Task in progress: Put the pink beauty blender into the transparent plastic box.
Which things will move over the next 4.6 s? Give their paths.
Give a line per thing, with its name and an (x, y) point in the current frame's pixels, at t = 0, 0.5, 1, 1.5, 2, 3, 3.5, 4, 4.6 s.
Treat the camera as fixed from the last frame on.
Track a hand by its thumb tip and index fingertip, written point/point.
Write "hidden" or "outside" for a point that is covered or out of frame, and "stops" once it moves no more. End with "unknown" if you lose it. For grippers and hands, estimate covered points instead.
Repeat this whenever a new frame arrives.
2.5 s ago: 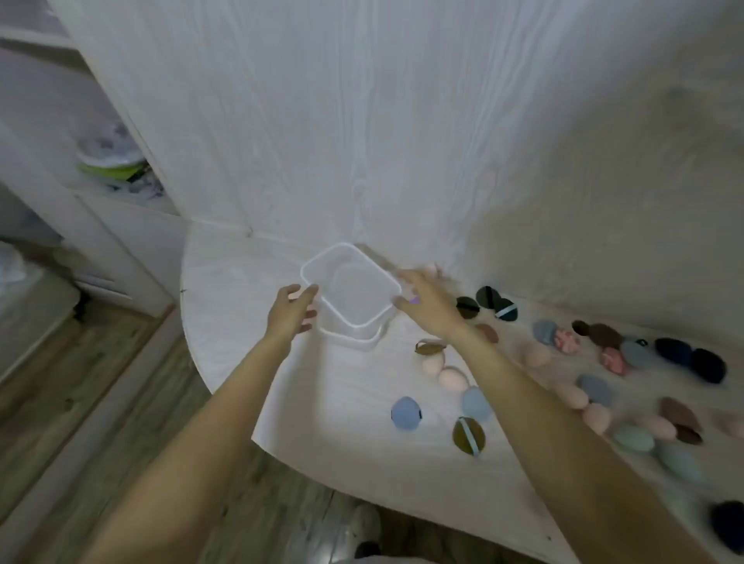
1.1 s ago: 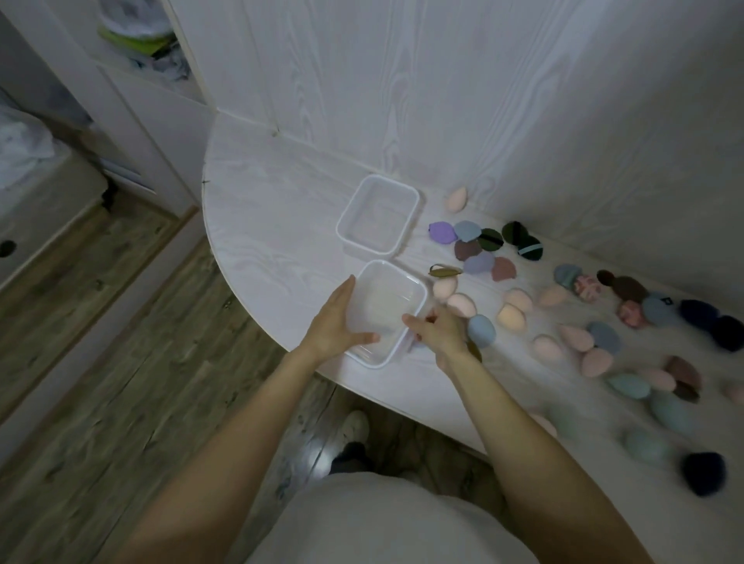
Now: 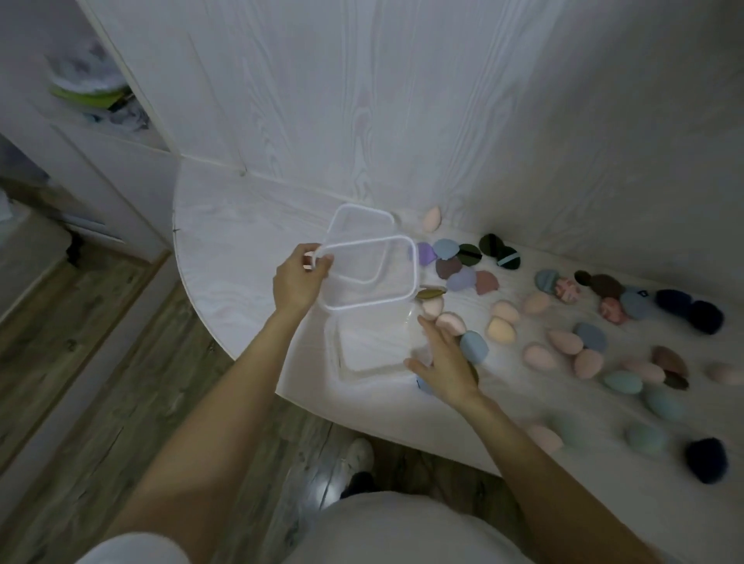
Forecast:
pink beauty blender: (451, 323) (451, 323) (461, 325) (415, 309) (358, 358) hidden hidden hidden hidden
pink beauty blender: (538, 356) (538, 356) (547, 355) (523, 342) (417, 350) (408, 339) (367, 342) (363, 346) (354, 338)
left hand: (329, 254)/(322, 249) (364, 307)/(364, 293) (458, 331)/(464, 318) (418, 320)/(409, 299) (343, 365)/(367, 354) (362, 370)/(357, 353) (348, 366)/(351, 342) (350, 374)/(354, 343) (364, 333)/(368, 321)
right hand: (404, 356)/(420, 315) (438, 347)/(440, 321) (519, 375)/(522, 352) (519, 353)/(530, 333) (414, 364)/(412, 341) (403, 351)/(408, 331) (371, 340)/(372, 337) (369, 334)/(375, 344) (407, 317)/(399, 316)

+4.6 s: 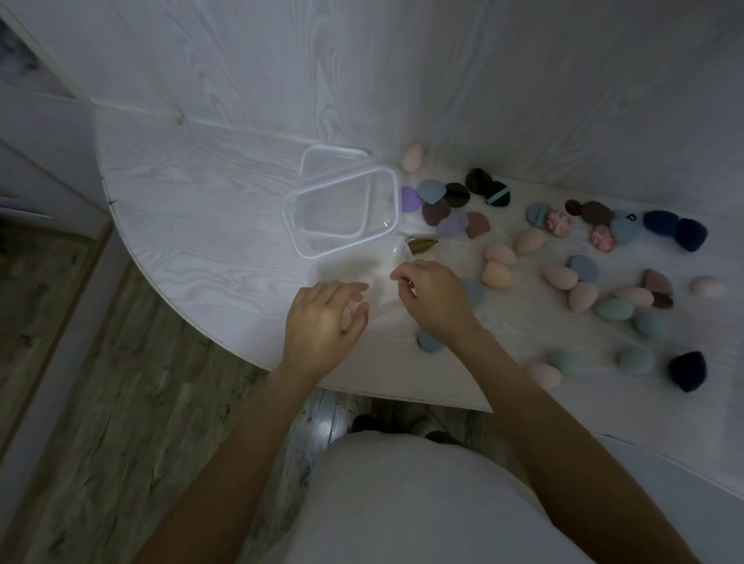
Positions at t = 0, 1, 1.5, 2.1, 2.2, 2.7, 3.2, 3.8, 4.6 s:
pink beauty blender: hidden (439, 246) (364, 268) (378, 298) (377, 306) (372, 307) (388, 305) stops
pink beauty blender: (500, 255) (490, 244) (432, 275) (433, 279) (425, 276) (390, 296) (410, 299) stops
pink beauty blender: (413, 158) (413, 158) (413, 158) (413, 158) (413, 158) (413, 158) (413, 158) (426, 168) (397, 277)
left hand: (362, 302)/(363, 287) (448, 252)/(454, 223) (386, 277)/(367, 254) (394, 303)/(394, 286) (397, 317)/(391, 289) (381, 320)/(375, 297) (382, 315)/(376, 290) (384, 311)/(370, 286) (388, 313)/(381, 291)
right hand: (405, 277)/(395, 276) (507, 249)/(506, 228) (435, 282)/(445, 262) (434, 293)/(442, 268) (437, 291)/(433, 265) (395, 287)/(399, 288) (440, 213)/(431, 208) (426, 171)/(425, 165) (411, 280)/(411, 284)

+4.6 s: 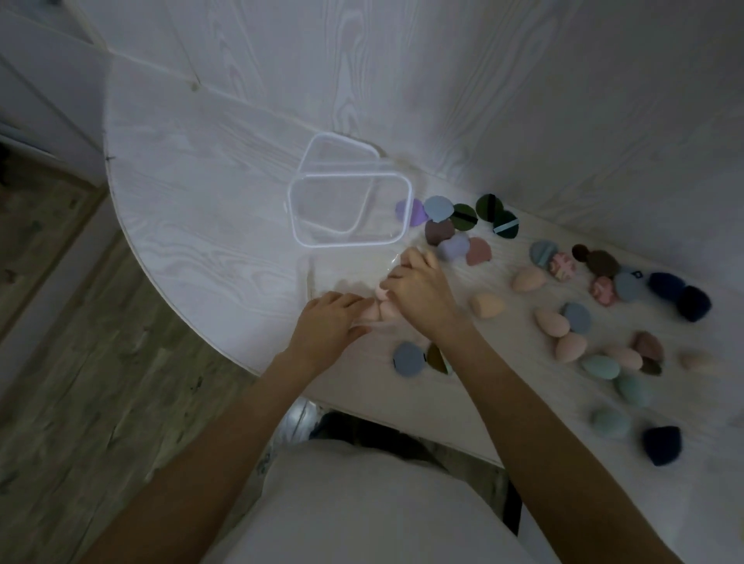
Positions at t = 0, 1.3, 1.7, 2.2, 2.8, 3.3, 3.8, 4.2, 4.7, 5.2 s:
transparent plastic box with hinged lid: (351, 279) (351, 279) (351, 279) (351, 279) (383, 294) (379, 291) (379, 294) (386, 300) (394, 301) (394, 302)
pink beauty blender: (385, 292) hidden hidden (420, 307) stops
peach beauty blender: (487, 305) (366, 282) (368, 292) (378, 296) (404, 311) stops
pink beauty blender: (528, 278) (528, 278) (528, 278) (528, 278) (524, 281) (405, 276) (410, 286) (418, 292) (435, 298) (435, 298)
pink beauty blender: (551, 321) (551, 321) (551, 321) (551, 321) (551, 321) (551, 321) (551, 321) (551, 321) (544, 317) (399, 286)
left hand: (367, 328)/(365, 304) (367, 334)/(368, 313) (367, 336)/(369, 314) (378, 336)/(375, 292) (394, 345)/(395, 292) (394, 341)/(397, 296) (391, 344)/(393, 301) (393, 349)/(399, 301) (399, 350)/(408, 304) (401, 349)/(404, 305)
right hand: (398, 298)/(396, 303) (378, 294)/(363, 267) (379, 289)/(372, 280) (408, 297)/(399, 277) (530, 289)/(527, 271) (428, 290)/(416, 283) (430, 294)/(430, 300) (435, 301)/(426, 293) (556, 325)/(558, 296) (412, 309)/(408, 294)

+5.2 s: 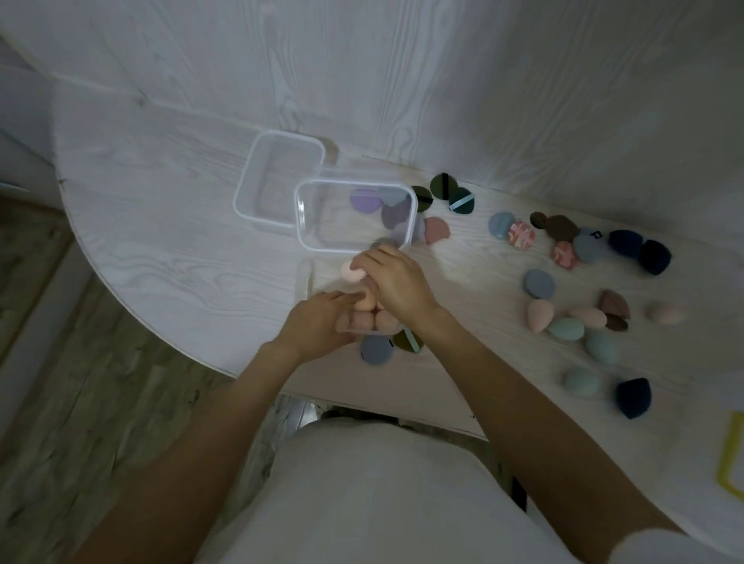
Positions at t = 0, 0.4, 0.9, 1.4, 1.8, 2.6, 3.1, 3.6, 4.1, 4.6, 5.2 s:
transparent plastic box with hinged lid: (351, 287) (357, 289) (368, 291) stops
pink beauty blender: (353, 271) (359, 280) (371, 283) (381, 275) stops
pink beauty blender: (539, 314) (539, 314) (539, 314) (539, 314) (539, 314) (439, 281) (351, 287) (339, 293) hidden hidden (332, 291)
pink beauty blender: hidden hidden hidden (480, 389) (494, 373) (486, 352) (429, 291) (405, 278) (356, 277) (354, 293) (365, 296)
pink beauty blender: (588, 316) (588, 316) (588, 316) (588, 316) (588, 316) (588, 316) (588, 316) (588, 316) (588, 316) (588, 316) (524, 302)
left hand: (362, 332)/(362, 290) (360, 333)/(364, 288) (365, 335)/(372, 290) (370, 338)/(371, 295) (498, 330)/(512, 309) (444, 288)/(448, 262) (346, 293)/(357, 273) (323, 303)/(329, 299) (355, 337)/(336, 292) (349, 336)/(338, 292) (430, 330)/(425, 303)
right hand: (368, 292)/(361, 277) (389, 312)/(386, 308) (384, 292)/(383, 300) (488, 390)/(495, 364) (499, 388)/(510, 369) (493, 368)/(504, 345) (426, 309)/(431, 281) (415, 287)/(403, 266) (357, 284)/(359, 266) (359, 287)/(352, 281) (573, 324)/(559, 307)

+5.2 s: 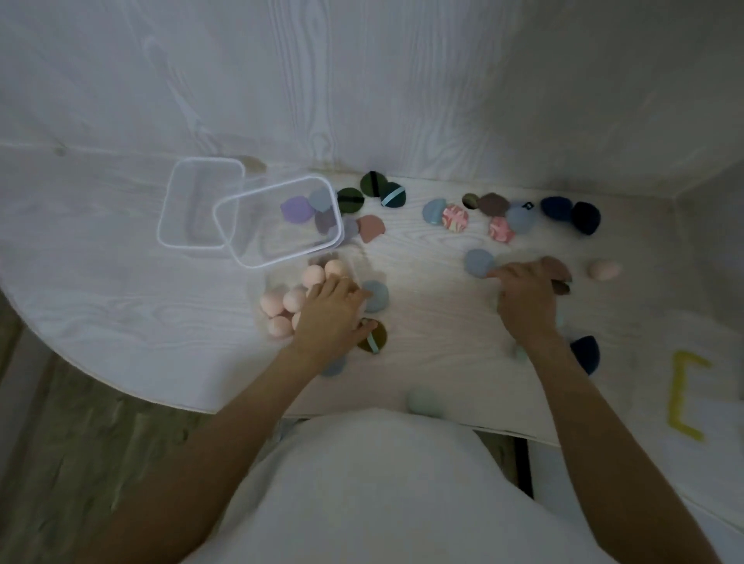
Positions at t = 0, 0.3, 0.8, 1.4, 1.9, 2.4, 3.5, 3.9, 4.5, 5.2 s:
pink beauty blender: (457, 283) (415, 281) (335, 278) (298, 292) (303, 284) stops
pink beauty blender: (603, 270) (603, 270) (603, 270) (603, 270) (603, 270) (603, 270) (421, 277) (294, 278) (270, 295) (268, 288)
left hand: (369, 326)/(363, 300) (357, 325)/(366, 302) (311, 334)/(288, 299) (309, 342)/(298, 302) (313, 345)/(299, 297) (457, 316)/(464, 294) (355, 299)/(345, 285) (304, 332)/(276, 304) (302, 346)/(279, 309) (221, 229)/(224, 221)
right hand: (511, 296)/(497, 281) (534, 302)/(522, 282) (348, 288)/(333, 266) (304, 293)/(304, 295) (315, 285)/(299, 276) (545, 328)/(536, 318) (420, 292)/(418, 267) (305, 288)/(292, 266) (275, 291)/(287, 301) (334, 191)/(359, 163)

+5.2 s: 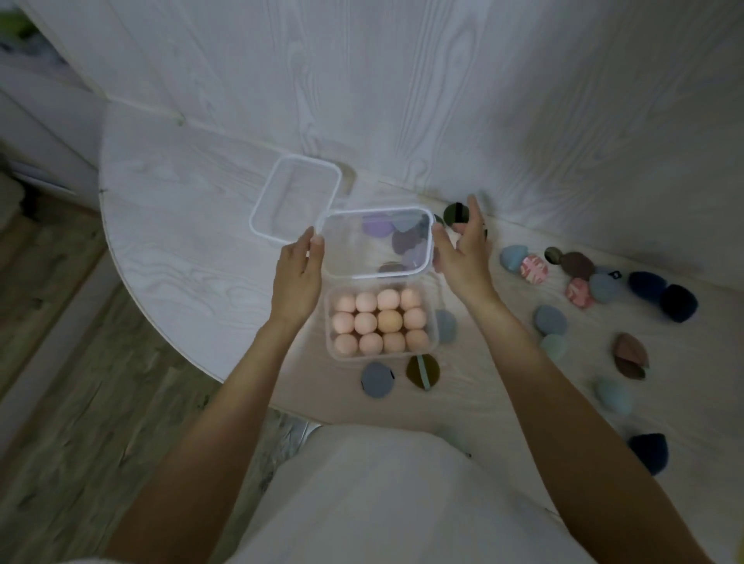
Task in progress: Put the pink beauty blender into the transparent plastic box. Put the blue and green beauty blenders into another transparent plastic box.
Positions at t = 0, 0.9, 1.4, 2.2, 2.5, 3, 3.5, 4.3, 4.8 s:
transparent plastic box with hinged lid: (379, 312) (378, 313) (312, 288) (314, 281) (313, 283) (287, 231) stops
transparent plastic box with hinged lid: (296, 200) (296, 200) (296, 200) (329, 183) (400, 225) (389, 286) (326, 317) (355, 284) (342, 286)
left hand: (319, 234)/(319, 225) (353, 325)/(330, 286) (278, 297)/(248, 270) (302, 224)/(284, 193) (357, 318)/(341, 251) (316, 239)/(295, 214) (320, 325)/(284, 285) (363, 330)/(346, 284) (249, 252)/(234, 249)
right hand: (433, 222)/(460, 199) (391, 353)/(390, 293) (336, 309)/(328, 271) (358, 201)/(369, 187) (420, 255)/(427, 218) (417, 316)/(421, 268) (355, 321)/(358, 311) (399, 277)/(396, 262) (370, 334)/(365, 321)

